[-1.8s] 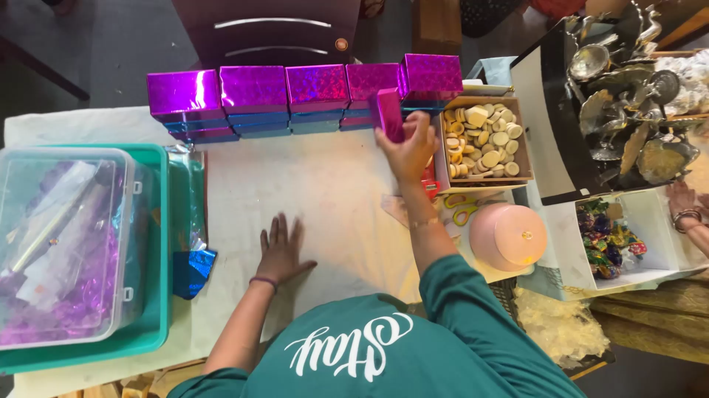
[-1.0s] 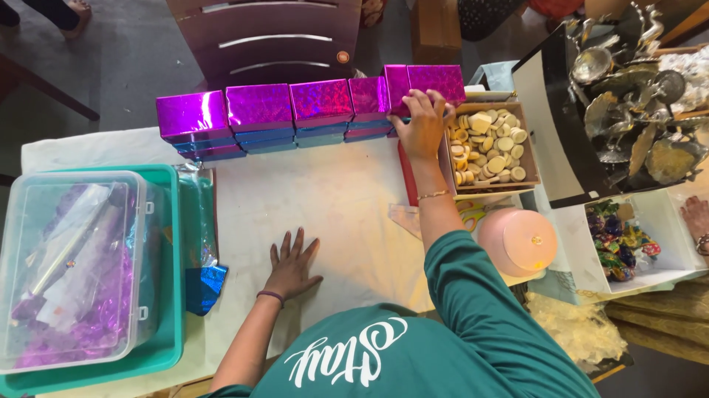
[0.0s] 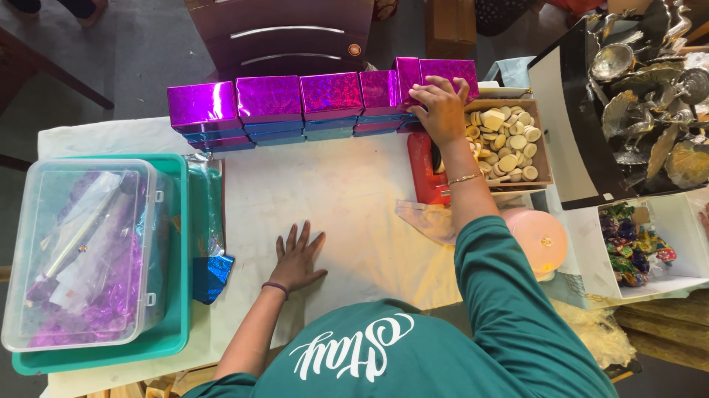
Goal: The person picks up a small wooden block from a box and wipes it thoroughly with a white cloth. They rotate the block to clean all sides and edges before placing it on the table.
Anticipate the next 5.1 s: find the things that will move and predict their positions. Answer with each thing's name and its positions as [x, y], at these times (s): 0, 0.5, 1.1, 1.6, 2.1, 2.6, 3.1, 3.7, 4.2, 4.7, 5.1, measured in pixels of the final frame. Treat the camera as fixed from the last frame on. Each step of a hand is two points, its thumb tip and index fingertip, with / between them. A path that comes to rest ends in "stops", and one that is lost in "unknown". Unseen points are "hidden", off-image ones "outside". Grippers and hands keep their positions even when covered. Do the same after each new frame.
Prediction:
small wooden block: hidden hidden hidden hidden hidden hidden hidden hidden [216, 359] [221, 359] [267, 364]
left hand: [325, 275]/[322, 235] [325, 274]/[322, 234] [327, 268]/[320, 232] [287, 298]/[268, 280] [186, 384]/outside [187, 370]/[172, 394] [188, 356]/[162, 393] [230, 345]/[196, 367] [230, 357]/[190, 377] [239, 357]/[203, 362] [272, 377]/[265, 349]
right hand: [409, 108]/[411, 92] [412, 108]/[412, 90] [402, 210]/[404, 190] [436, 228]/[439, 216] [424, 230]/[425, 209] [402, 263]/[403, 245] [347, 338]/[339, 322] [324, 360]/[315, 349] [351, 353]/[343, 338] [357, 346]/[352, 337] [323, 376]/[297, 333]

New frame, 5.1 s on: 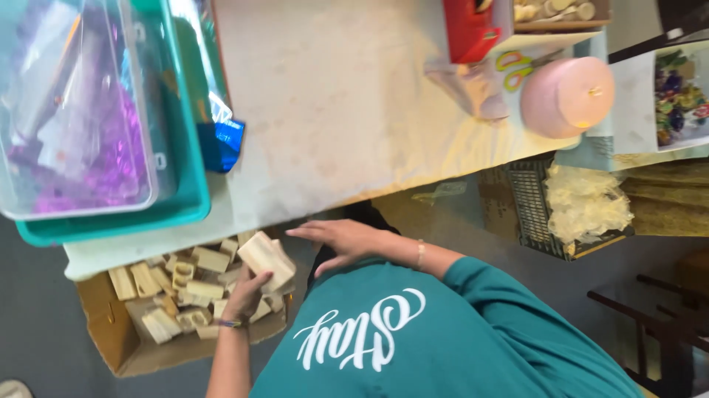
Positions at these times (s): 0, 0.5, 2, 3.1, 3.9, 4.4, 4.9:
small wooden block: [265, 259] [354, 176] [363, 116] [388, 121] [354, 105] [357, 121] [365, 131]
small wooden block: [278, 272] [410, 131] [501, 171] stops
white cloth: [471, 87] [471, 87] [407, 113] [391, 70] [395, 92] [401, 90] [380, 95]
left hand: [270, 270]/[262, 245] [362, 166]/[345, 148] [350, 100]/[364, 95] [373, 102]/[380, 85] [337, 104]/[353, 87] [343, 104]/[356, 100] [353, 119]/[365, 118]
right hand: [319, 272]/[293, 231] [396, 158]/[416, 121] [399, 138]/[394, 123] [388, 87]/[372, 67] [375, 133]/[366, 99] [388, 119]/[380, 87] [380, 96]/[369, 91]

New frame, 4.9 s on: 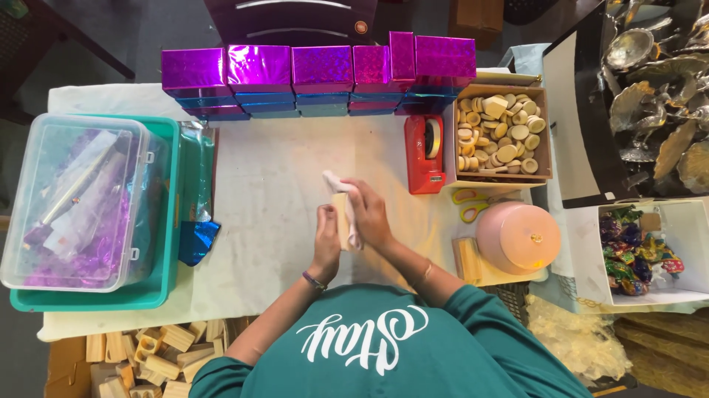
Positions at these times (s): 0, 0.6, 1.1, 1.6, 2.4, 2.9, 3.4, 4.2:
small wooden block: [342, 220] [356, 228] [348, 229] [341, 229] [325, 224] [338, 228] [318, 201] [323, 206]
white cloth: [342, 193] [348, 195] [355, 210] [346, 204] [340, 205] [340, 207] [324, 198] [311, 184]
left hand: [331, 210]/[343, 209] [366, 225]/[353, 213] [351, 234]/[349, 211] [348, 235]/[346, 212] [333, 228]/[322, 214] [348, 240]/[338, 212] [307, 197]/[325, 191] [305, 195]/[330, 192]
right hand: [350, 192]/[342, 188] [359, 178]/[351, 189] [352, 202]/[348, 199] [351, 193]/[341, 198] [336, 199]/[335, 197] [335, 211]/[331, 201] [334, 215]/[338, 186] [319, 199]/[313, 173]

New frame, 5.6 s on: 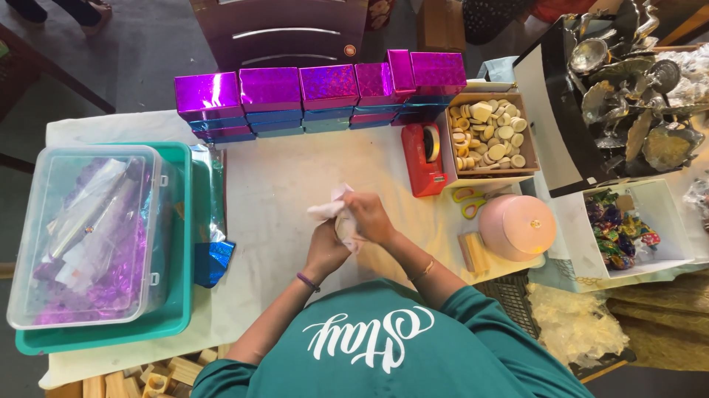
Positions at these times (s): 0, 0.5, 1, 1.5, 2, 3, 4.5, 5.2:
small wooden block: [340, 229] [351, 231] [345, 230] [343, 230] [314, 203] [316, 201] [331, 203] [324, 205]
white cloth: [337, 213] [338, 212] [339, 209] [338, 213] [335, 215] [328, 219] [339, 189] [338, 211]
left hand: [355, 236]/[351, 225] [362, 240]/[355, 224] [354, 235]/[347, 220] [355, 236]/[344, 223] [316, 197]/[312, 184] [303, 192]/[310, 177] [335, 207]/[338, 202] [315, 201]/[311, 181]
right hand: [341, 208]/[335, 210] [346, 202]/[340, 212] [343, 200]/[333, 203] [338, 198]/[331, 202] [344, 211]/[339, 184] [334, 222]/[330, 192] [344, 201]/[340, 184] [331, 220]/[334, 193]

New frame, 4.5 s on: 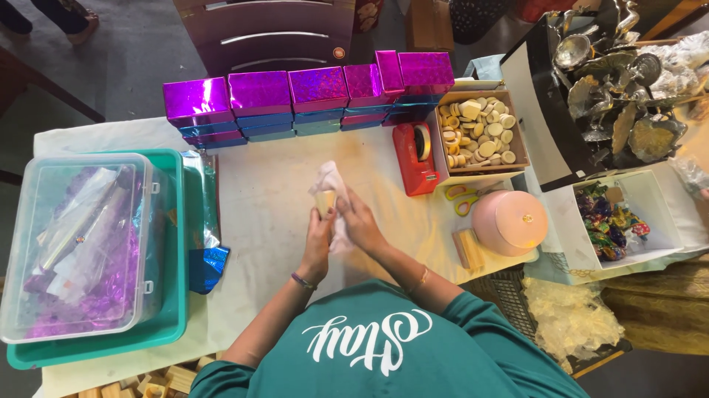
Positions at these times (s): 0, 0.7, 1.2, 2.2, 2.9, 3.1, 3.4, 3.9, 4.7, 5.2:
small wooden block: [326, 206] [318, 208] [313, 209] [349, 240] [344, 227] [344, 223] [341, 226] [334, 229] [334, 205] [328, 222]
white cloth: [332, 191] [332, 213] [322, 200] [328, 205] [332, 201] [339, 197] [325, 207] [326, 212] [351, 232] [330, 196]
left hand: [330, 210]/[332, 204] [309, 204]/[304, 184] [303, 199]/[315, 182] [334, 218]/[350, 220] [355, 241]/[345, 208] [356, 239]/[347, 206] [348, 235]/[344, 227] [348, 236]/[345, 229] [349, 218]/[343, 200] [317, 205]/[325, 195]
right hand: [338, 203]/[334, 186] [326, 222]/[328, 195] [333, 232]/[326, 205] [341, 182]/[342, 198] [339, 202]/[333, 198] [351, 183]/[342, 196] [323, 225]/[320, 215] [332, 213]/[325, 211] [350, 200]/[335, 201] [336, 204]/[329, 180]

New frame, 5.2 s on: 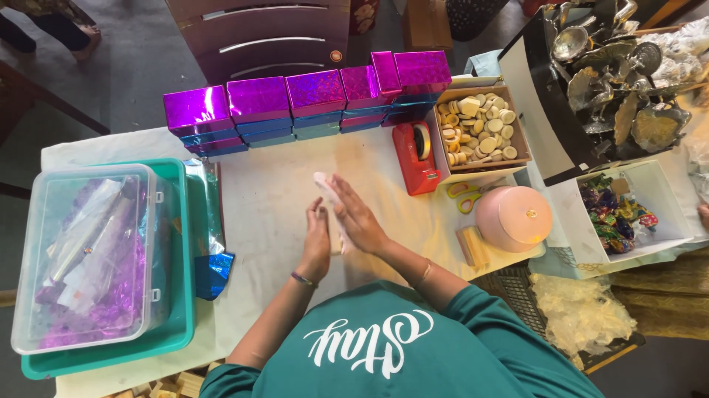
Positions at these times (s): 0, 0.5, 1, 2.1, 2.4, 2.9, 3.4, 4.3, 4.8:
small wooden block: [330, 224] [337, 234] [347, 239] [321, 229] [347, 239] [318, 225] [342, 243] [346, 235] [339, 233]
white cloth: [330, 198] [325, 197] [333, 209] [320, 206] [329, 200] [322, 205] [334, 217] [338, 208] [350, 219]
left hand: [318, 208]/[327, 197] [322, 212]/[333, 200] [333, 218]/[337, 210] [306, 214]/[314, 202] [329, 217]/[336, 212] [309, 210]/[327, 202] [317, 220]/[332, 208] [332, 218]/[324, 197] [362, 240]/[345, 214]
right hand: [336, 206]/[329, 182] [334, 210]/[325, 190] [342, 197]/[336, 203] [332, 228]/[325, 199] [337, 203]/[329, 186] [333, 248]/[322, 222] [329, 208]/[332, 205] [339, 209]/[334, 204] [347, 221]/[341, 207]

